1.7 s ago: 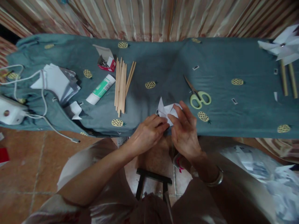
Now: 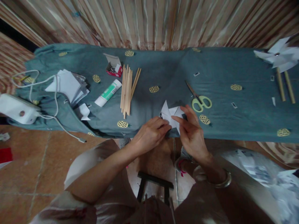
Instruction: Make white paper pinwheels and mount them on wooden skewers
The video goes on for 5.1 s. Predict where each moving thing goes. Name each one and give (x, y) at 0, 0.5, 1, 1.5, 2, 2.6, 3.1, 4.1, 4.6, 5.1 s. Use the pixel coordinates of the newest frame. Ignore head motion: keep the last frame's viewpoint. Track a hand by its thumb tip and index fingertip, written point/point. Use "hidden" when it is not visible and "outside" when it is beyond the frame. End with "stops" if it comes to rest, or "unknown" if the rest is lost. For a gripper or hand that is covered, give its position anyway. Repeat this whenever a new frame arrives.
left hand: (167, 131)/(171, 129) (167, 131)/(171, 129) (168, 131)/(173, 127) (139, 106)/(142, 103) (110, 85)/(114, 85) (108, 71)/(112, 69) (112, 70)/(117, 69) (113, 64)/(113, 63) (108, 64)/(109, 63) (105, 64)/(105, 63)
right hand: (182, 125)/(171, 118) (182, 123)/(171, 118) (183, 118)/(183, 105) (178, 110)/(178, 100) (174, 105)/(173, 97) (176, 102)/(173, 95) (177, 101)/(172, 94) (179, 99)/(173, 93) (178, 100)/(171, 95) (178, 101)/(172, 96)

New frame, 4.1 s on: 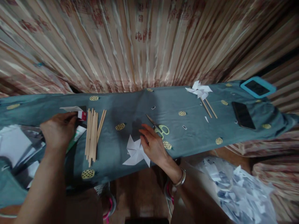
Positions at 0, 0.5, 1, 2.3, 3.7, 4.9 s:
metal thumbtack: hidden hidden (72, 118) (130, 144) (150, 147) (139, 155)
left hand: (77, 115)/(78, 112) (72, 115)/(73, 113) (68, 117)/(69, 114) (132, 141)/(131, 137) (121, 146)/(120, 137) (134, 157)/(126, 136)
right hand: (142, 136)/(136, 131) (141, 137)/(136, 133) (141, 138)/(137, 133) (133, 147)/(130, 141) (150, 150)/(151, 149) (142, 158)/(141, 159)

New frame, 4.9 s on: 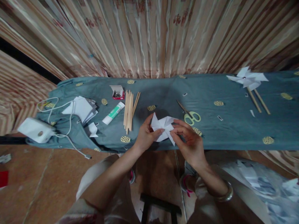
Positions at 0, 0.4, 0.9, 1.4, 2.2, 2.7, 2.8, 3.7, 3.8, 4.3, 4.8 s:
left hand: (166, 131)/(157, 114) (167, 131)/(159, 115) (168, 133)/(162, 117) (168, 133)/(164, 118) stops
right hand: (172, 134)/(172, 134) (171, 135)/(170, 136) (171, 135)/(170, 136) (170, 135)/(169, 136) (171, 135)/(169, 136) (170, 136)/(169, 137) (170, 136)/(169, 137) (170, 136)/(169, 137) (169, 136)/(169, 137) (169, 134)/(170, 135) (169, 133)/(178, 117)

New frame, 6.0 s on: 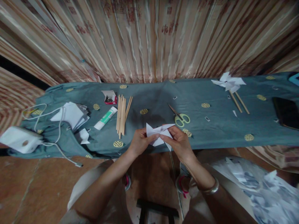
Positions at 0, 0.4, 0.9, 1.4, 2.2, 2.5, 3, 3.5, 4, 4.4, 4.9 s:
white paper pinwheel: (160, 133) (159, 134) (159, 133) (159, 134) (160, 134) (159, 134) (160, 135) (161, 134) (162, 138) stops
right hand: (160, 136)/(162, 130) (159, 135)/(162, 131) (161, 135)/(161, 129) (165, 130)/(162, 129) (164, 132)/(161, 131) (163, 133)/(160, 132) (164, 133)/(161, 136) (165, 134)/(164, 139) (165, 137)/(164, 142) (163, 138)/(162, 142) (163, 139)/(162, 143)

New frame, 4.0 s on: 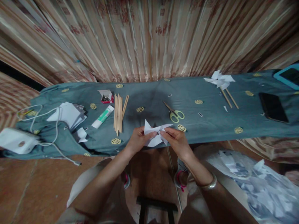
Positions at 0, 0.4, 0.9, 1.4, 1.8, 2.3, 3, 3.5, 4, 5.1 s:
white paper pinwheel: (157, 133) (156, 134) (156, 134) (156, 134) (155, 134) (154, 134) (154, 134) (154, 133) (153, 133) (154, 126)
metal thumbtack: (158, 133) (157, 134) (156, 134) (156, 135) (156, 134) (155, 133) hidden hidden hidden (154, 126)
left hand: (159, 134)/(155, 135) (158, 134)/(154, 135) (157, 134)/(154, 135) (158, 136)/(155, 134) (157, 135)/(154, 134) (156, 134)/(153, 135) (156, 134)/(154, 133) (156, 135)/(153, 134) (155, 134)/(152, 135) (121, 115)/(122, 113)
right hand: (160, 132)/(160, 137) (158, 133)/(157, 137) (158, 134)/(158, 138) (157, 135)/(158, 139) (156, 135)/(157, 139) (156, 134)/(156, 137) (155, 134)/(155, 136) (154, 134)/(153, 134) (152, 134)/(152, 134) (154, 126)/(154, 127)

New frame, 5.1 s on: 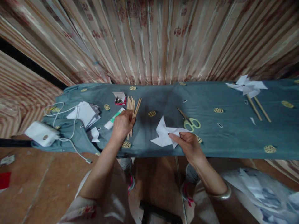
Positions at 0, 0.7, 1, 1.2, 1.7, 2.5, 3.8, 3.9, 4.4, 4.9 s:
white paper pinwheel: (167, 134) (166, 134) (169, 136) (173, 137) (179, 159) (170, 154) (171, 147) (171, 147) (171, 146) (171, 143)
metal thumbtack: (168, 134) (167, 134) (170, 136) (174, 137) hidden hidden hidden hidden hidden hidden
wooden skewer: hidden hidden (138, 119) (143, 119) (166, 146) (162, 158) (163, 157) (163, 157) (162, 160) (160, 170)
left hand: (133, 118)/(134, 116) (135, 121)/(137, 117) (137, 121)/(139, 117) (140, 122)/(143, 118) (164, 152)/(164, 158) (163, 158)/(162, 164) (163, 159)/(161, 165) (163, 159)/(161, 164) (163, 160)/(161, 165) (166, 163)/(165, 166)
right hand: (169, 134)/(167, 134) (168, 135)/(167, 136) (170, 137)/(168, 137) (174, 139)/(172, 138) (187, 161)/(183, 160) (178, 156)/(174, 153) (179, 147)/(174, 144) (179, 147)/(174, 144) (176, 143)/(174, 143) (174, 143)/(174, 146)

